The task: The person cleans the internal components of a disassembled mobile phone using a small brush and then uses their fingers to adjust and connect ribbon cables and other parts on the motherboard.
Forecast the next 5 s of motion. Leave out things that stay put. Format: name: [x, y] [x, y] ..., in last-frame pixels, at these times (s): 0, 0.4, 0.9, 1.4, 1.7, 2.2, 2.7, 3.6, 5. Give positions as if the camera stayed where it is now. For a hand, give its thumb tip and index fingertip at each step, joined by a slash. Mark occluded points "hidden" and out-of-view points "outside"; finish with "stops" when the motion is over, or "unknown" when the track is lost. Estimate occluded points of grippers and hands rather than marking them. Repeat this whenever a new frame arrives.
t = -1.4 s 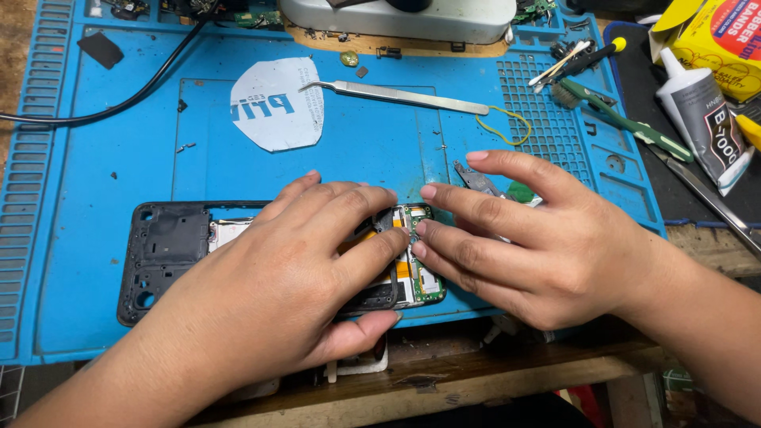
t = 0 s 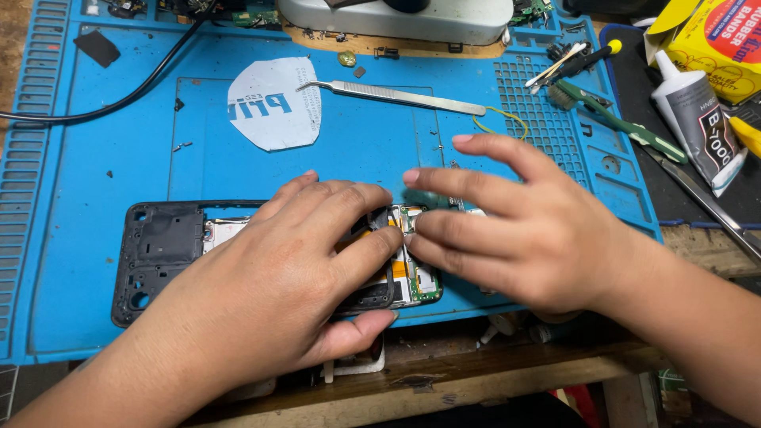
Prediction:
black plastic phone frame: [185, 244] [189, 246] [189, 247] [183, 245] [194, 242] [197, 244] [198, 245] [248, 248] [205, 250]
small metal shield plate: [482, 191] [482, 191] [482, 191] [482, 191] [482, 191] [482, 191] [482, 191] [482, 191] [420, 254]
left hand: [385, 323]/[395, 234] [389, 321]/[396, 200] [389, 322]/[382, 208] [382, 324]/[391, 236] [385, 322]/[398, 239] [388, 325]/[402, 241] [389, 325]/[406, 238] [433, 318]/[445, 176] [397, 318]/[416, 223]
right hand: [449, 257]/[415, 235] [469, 258]/[424, 227] [456, 247]/[414, 215] [452, 219]/[416, 205] [427, 207]/[417, 194] [410, 213]/[404, 201] [413, 211]/[401, 198] [556, 220]/[546, 177] [451, 316]/[436, 274]

